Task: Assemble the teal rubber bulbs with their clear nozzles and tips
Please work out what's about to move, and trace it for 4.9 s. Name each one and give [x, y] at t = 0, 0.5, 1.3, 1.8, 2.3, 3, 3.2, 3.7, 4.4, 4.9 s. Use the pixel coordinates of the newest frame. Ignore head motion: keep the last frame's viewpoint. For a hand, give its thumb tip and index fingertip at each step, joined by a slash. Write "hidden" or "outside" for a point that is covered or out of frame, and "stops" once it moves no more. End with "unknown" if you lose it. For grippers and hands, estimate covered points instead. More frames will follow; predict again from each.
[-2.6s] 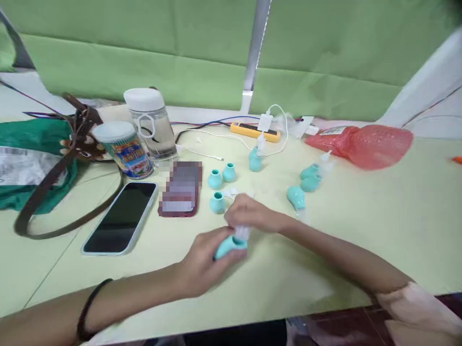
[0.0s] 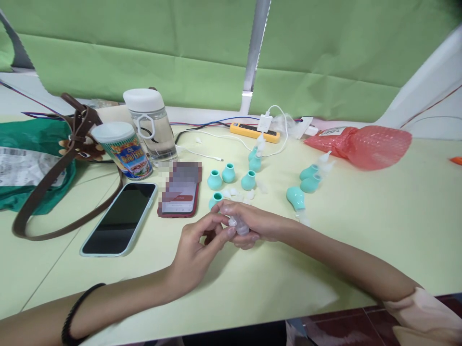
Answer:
teal rubber bulb: [310, 184] [310, 184] [310, 184] [310, 184] [310, 184] [310, 184] [311, 178] [244, 235] [225, 250] [223, 239]
clear plastic nozzle chamber: [240, 227] [242, 221] [239, 226] [254, 203] hidden hidden hidden hidden hidden hidden
clear plastic nozzle chamber: [321, 172] [321, 172] [321, 172] [321, 172] [321, 172] [321, 172] [322, 165] [264, 233] [241, 241] [236, 220]
translucent white pointed tip: [327, 166] [327, 166] [327, 166] [327, 166] [327, 166] [328, 160] [328, 160] [280, 232] [249, 216] hidden
left hand: [231, 228]/[232, 228] [229, 226]/[234, 222] [228, 226]/[232, 227] [225, 212]/[226, 218] [219, 222]/[221, 227] [225, 228]/[226, 224] [229, 231]/[229, 225] [249, 274]/[251, 222] [236, 249]/[240, 252] [238, 232]/[233, 239]
right hand: [218, 213]/[222, 222] [224, 205]/[233, 214] [223, 205]/[230, 216] [228, 192]/[241, 201] [231, 192]/[240, 184] unknown

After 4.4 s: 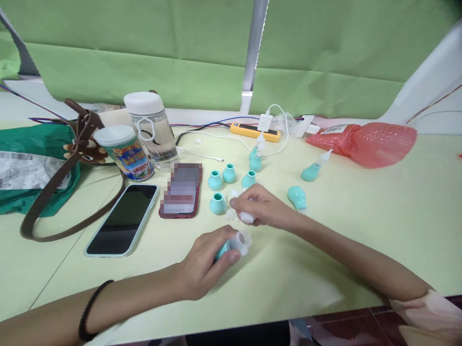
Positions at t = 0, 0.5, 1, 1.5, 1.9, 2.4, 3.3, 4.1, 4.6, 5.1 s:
teal rubber bulb: [224, 250] [223, 239] [227, 244] [232, 241] [224, 224] stops
clear plastic nozzle chamber: [240, 241] [236, 220] [238, 224] [243, 195] [241, 220] [225, 215] [230, 228] [230, 247] [225, 241] [225, 236]
left hand: [235, 248]/[240, 251] [238, 232]/[234, 239] [242, 243]/[233, 250] [242, 247]/[248, 231] [235, 245]/[234, 222] [234, 236]/[232, 212] [229, 230]/[239, 220] [233, 237]/[237, 255] [228, 228]/[233, 245] [227, 225]/[231, 244]
right hand: [231, 203]/[253, 220] [240, 182]/[247, 185] [226, 222]/[249, 228] [232, 181]/[251, 197] [234, 244]/[234, 223] [237, 235]/[228, 220] [248, 232]/[243, 237] [250, 247]/[242, 245] [242, 237]/[239, 240] [244, 233]/[241, 238]

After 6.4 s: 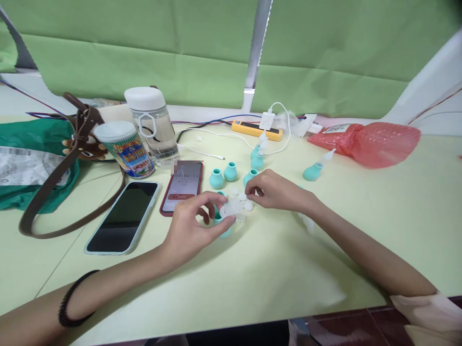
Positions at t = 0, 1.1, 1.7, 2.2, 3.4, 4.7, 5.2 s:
teal rubber bulb: [312, 173] [312, 173] [289, 175] [242, 273] [243, 278] [278, 202] [279, 203]
clear plastic nozzle chamber: [323, 162] hidden [323, 164] [266, 269] [265, 226] [299, 190] [279, 211]
translucent white pointed tip: [329, 156] hidden [351, 152] [279, 228] hidden hidden hidden
left hand: [233, 218]/[228, 207] [228, 226]/[235, 222] [240, 246]/[245, 223] [254, 285]/[260, 278] [251, 274]/[254, 280] [241, 245]/[242, 242] [249, 254]/[247, 235]
right hand: [255, 194]/[251, 202] [313, 155]/[322, 135] [336, 164]/[343, 151] [249, 215]/[274, 230] [242, 223]/[269, 222] [291, 199]/[290, 204] [267, 222]/[256, 208]

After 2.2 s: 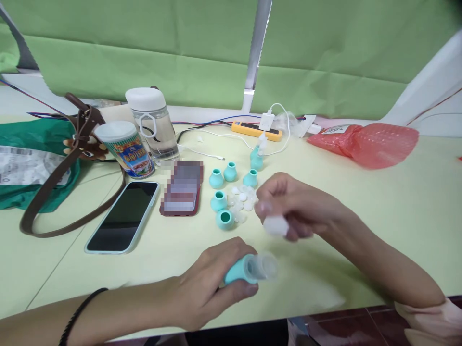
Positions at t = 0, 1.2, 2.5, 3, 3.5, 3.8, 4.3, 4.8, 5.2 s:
teal rubber bulb: [240, 271] [241, 276] [276, 202] stops
clear plastic nozzle chamber: [264, 267] [263, 225] [296, 189] [277, 210] [249, 245] [241, 241] [249, 268] [246, 271] [241, 280]
left hand: [251, 283]/[258, 276] [249, 272]/[252, 278] [239, 243]/[240, 241] [247, 253]/[245, 234] [249, 260]/[249, 237] [245, 250]/[245, 233] [243, 267]/[251, 261] [238, 262]/[249, 257] [240, 264]/[248, 263]
right hand: [247, 213]/[272, 228] [240, 222]/[267, 221] [289, 198]/[288, 204] [265, 221]/[255, 207] [238, 268]/[225, 231] [262, 258]/[238, 223] [258, 262]/[251, 260] [260, 265]/[256, 268] [258, 269]/[257, 275]

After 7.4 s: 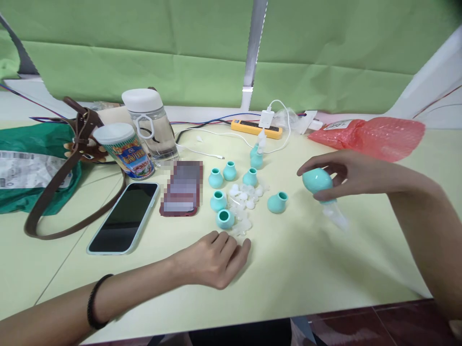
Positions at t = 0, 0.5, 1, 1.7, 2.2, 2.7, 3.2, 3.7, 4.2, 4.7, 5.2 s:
teal rubber bulb: [318, 182] [246, 251] [230, 277] [231, 282] [256, 244] [260, 273] [287, 190] [281, 172] stops
clear plastic nozzle chamber: [331, 208] [246, 237] [240, 266] [251, 278] [233, 245] [224, 262] [242, 263] [241, 242] [236, 254] [243, 261] [242, 267]
translucent white pointed tip: [340, 221] [245, 224] [251, 258] [263, 180] hidden hidden hidden hidden hidden hidden hidden
left hand: [236, 255]/[249, 247] [242, 267]/[245, 220] [248, 273]/[256, 272] [261, 293]/[267, 272] [239, 257]/[245, 237] [245, 264]/[222, 280] [245, 247]/[236, 271] [250, 263]/[250, 238] [252, 280]/[242, 255] [254, 289]/[250, 274] [249, 275]/[243, 275]
right hand: [312, 194]/[300, 177] [237, 227]/[224, 247] [248, 268]/[265, 259] [261, 177]/[280, 191] [250, 245]/[245, 229] [257, 290]/[268, 283] [279, 204]/[270, 196] [279, 172]/[278, 164] [259, 262]/[246, 262] [257, 271]/[248, 267] [259, 263]/[254, 263]

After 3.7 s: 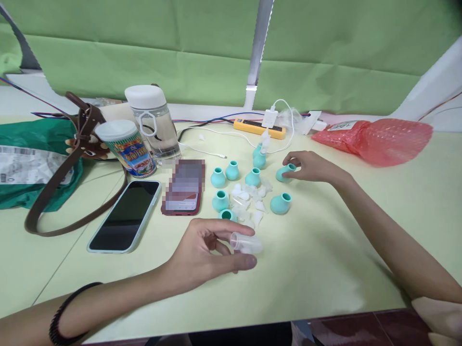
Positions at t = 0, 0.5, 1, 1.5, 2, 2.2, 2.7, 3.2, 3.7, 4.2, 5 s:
teal rubber bulb: [259, 160] [259, 160] [259, 160] [259, 160] [259, 160] [259, 160] [259, 160] [259, 160] [259, 160] [260, 157] [267, 303]
clear plastic nozzle chamber: [246, 244] [241, 257] [248, 265] [248, 270] [245, 266] [244, 261] [244, 264] [247, 243] [252, 244] hidden hidden
left hand: [256, 267]/[255, 240] [258, 285]/[247, 258] [260, 294]/[256, 278] [255, 280]/[248, 279] [255, 268]/[246, 274] [254, 259]/[244, 269] [258, 266]/[245, 275] [233, 250]/[246, 238] [238, 262]/[243, 254] [266, 256]/[278, 251] [256, 345]/[244, 292]
right hand: [283, 173]/[282, 165] [267, 266]/[253, 266] [264, 276]/[255, 271] [266, 267]/[261, 267] [264, 260]/[260, 265] [261, 252]/[261, 259] [266, 225]/[268, 230] [261, 195]/[258, 200] [264, 141]/[274, 125] [267, 142]/[274, 148] [292, 257]/[295, 248]

